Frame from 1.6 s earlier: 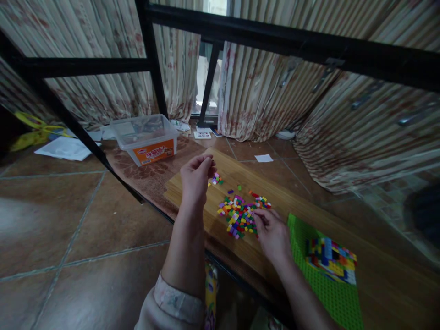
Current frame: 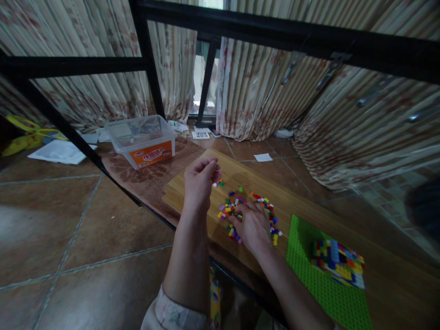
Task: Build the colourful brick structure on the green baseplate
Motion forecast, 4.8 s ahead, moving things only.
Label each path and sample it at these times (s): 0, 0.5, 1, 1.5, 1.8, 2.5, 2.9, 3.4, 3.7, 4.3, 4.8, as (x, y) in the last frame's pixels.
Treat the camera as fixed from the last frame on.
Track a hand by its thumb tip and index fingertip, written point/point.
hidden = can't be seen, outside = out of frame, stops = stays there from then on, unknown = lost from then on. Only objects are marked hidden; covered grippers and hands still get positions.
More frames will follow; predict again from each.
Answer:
lime green brick: hidden hidden (273, 221) (302, 234) (320, 242) (361, 261) (361, 261) (361, 260) (359, 257) (360, 254) (358, 252)
left hand: (219, 162)/(219, 162) (218, 162)/(218, 162) (237, 165)/(234, 167) (310, 218)/(304, 217) (325, 245)/(323, 240) (327, 248)/(324, 245) (327, 247)/(324, 246) (326, 247)/(325, 246) (325, 247)/(325, 248) (333, 258)/(335, 257) (330, 263)/(326, 247)
right hand: (232, 215)/(235, 214) (237, 215)/(234, 214) (274, 226)/(270, 218) (392, 279)/(389, 269) (372, 273)/(372, 253) (368, 272)/(378, 250) (377, 272)/(382, 257) (375, 267)/(376, 259) (371, 264)/(372, 258) (371, 262)/(365, 259) (383, 261)/(367, 263)

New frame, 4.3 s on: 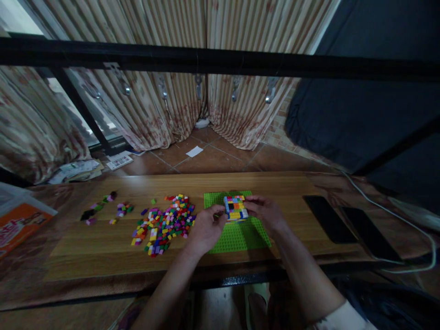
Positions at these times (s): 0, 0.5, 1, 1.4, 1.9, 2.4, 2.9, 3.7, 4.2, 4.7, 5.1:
magenta brick: hidden hidden hidden hidden hidden hidden hidden hidden (184, 204) (227, 210) (258, 198)
left hand: (226, 216)/(230, 213) (230, 219)/(227, 208) (228, 219)/(229, 207) (171, 195)/(172, 189) (77, 207)/(75, 203) (54, 217)/(49, 214) (51, 219)/(45, 216) (59, 213)/(57, 211) (183, 203)/(188, 207) (229, 208)/(229, 215) (210, 205)/(207, 208)
right hand: (243, 202)/(247, 200) (252, 196)/(251, 201) (249, 198)/(251, 200) (248, 199)/(249, 196) (176, 260)/(171, 255) (151, 265)/(147, 264) (154, 216)/(154, 211) (152, 218)/(151, 217) (181, 208)/(186, 205) (224, 214)/(225, 213) (259, 200)/(258, 195)

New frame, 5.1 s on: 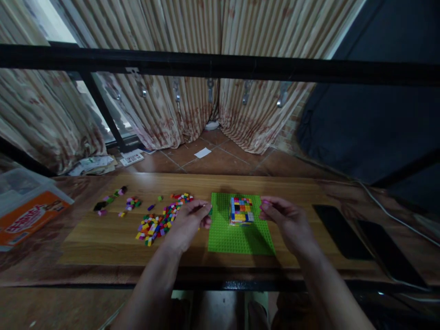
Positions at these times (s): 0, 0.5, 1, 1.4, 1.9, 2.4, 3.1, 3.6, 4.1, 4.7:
magenta brick: (263, 203) (256, 210) (241, 211) (239, 212) (239, 211) (238, 212) (238, 209) stops
pale pink brick: hidden hidden hidden hidden hidden hidden hidden (218, 209) (226, 213) (232, 216)
handful of small bricks: hidden (211, 218) hidden hidden hidden hidden hidden (215, 215) (222, 221) hidden
left hand: (214, 206)/(211, 209) (219, 207)/(218, 211) (230, 213)/(229, 215) (235, 213)/(231, 217) (236, 211)/(232, 217) (237, 210)/(234, 214) (237, 210)/(233, 214) (222, 202)/(224, 205) (228, 214)/(230, 206) (235, 214)/(231, 222)
right hand: (264, 205)/(264, 200) (252, 212)/(254, 211) (244, 213)/(241, 212) (243, 212)/(242, 213) (243, 211)/(242, 212) (245, 210)/(242, 211) (242, 207)/(246, 197) (263, 199)/(263, 194) (233, 216)/(229, 210) (231, 218)/(227, 218)

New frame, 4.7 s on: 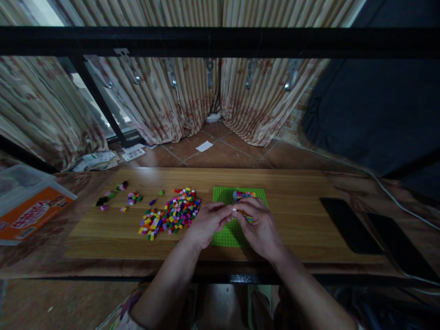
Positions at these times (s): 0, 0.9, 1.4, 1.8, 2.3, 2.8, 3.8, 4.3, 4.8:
pale pink brick: (234, 210) (264, 197) (253, 204) (247, 205) hidden hidden hidden hidden hidden
pale pink brick: hidden hidden hidden hidden hidden hidden (240, 207) (252, 205) (251, 204)
left hand: (238, 208)/(234, 216) (228, 207)/(227, 208) (229, 206)/(227, 208) (229, 205)/(226, 207) (230, 206)/(228, 209) (233, 206)/(232, 211) (243, 209)/(242, 218) (238, 206)/(237, 212) (236, 207)/(236, 214)
right hand: (234, 212)/(229, 212) (263, 202)/(258, 199) (254, 205)/(253, 205) (248, 206)/(249, 204) (247, 206)/(253, 200) (248, 204)/(255, 200) (243, 210)/(238, 207) (255, 207)/(251, 207) (250, 206)/(250, 209)

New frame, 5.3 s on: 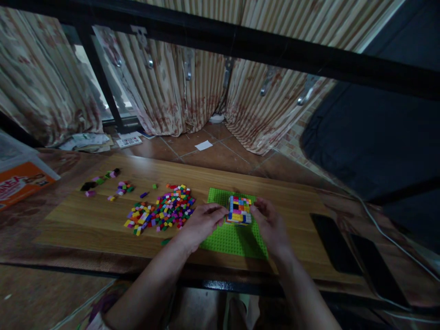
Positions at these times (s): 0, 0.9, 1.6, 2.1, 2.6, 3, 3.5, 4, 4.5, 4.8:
small dark green brick: hidden hidden hidden hidden (224, 223) (226, 223) (242, 217) (259, 211) (263, 206) (260, 207)
left hand: (230, 210)/(230, 217) (235, 212)/(231, 219) (233, 212)/(231, 218) (233, 211)/(232, 217) (217, 197)/(233, 207) (224, 202)/(235, 207) (239, 218)/(237, 220) (235, 212)/(231, 221) (229, 214)/(229, 216) (231, 213)/(229, 215)
right hand: (253, 206)/(255, 199) (243, 206)/(246, 203) (243, 206)/(245, 203) (243, 206)/(244, 204) (233, 225)/(229, 219) (232, 223)/(226, 221) (238, 221)/(233, 220) (260, 215)/(256, 212) (263, 208)/(259, 205) (258, 210)/(256, 207)

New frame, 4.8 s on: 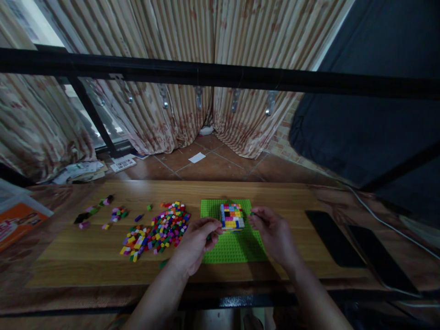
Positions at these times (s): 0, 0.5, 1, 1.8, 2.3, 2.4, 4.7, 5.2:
small dark green brick: (252, 214) (242, 218) (240, 218) (241, 213) (240, 213) (241, 213) (242, 219) (241, 217)
right hand: (250, 217)/(249, 214) (244, 221)/(241, 219) (239, 220)/(240, 217) (241, 214)/(243, 215) (239, 214)/(242, 214) (238, 215)/(241, 215) (243, 216)/(245, 221) (241, 215)/(245, 225)

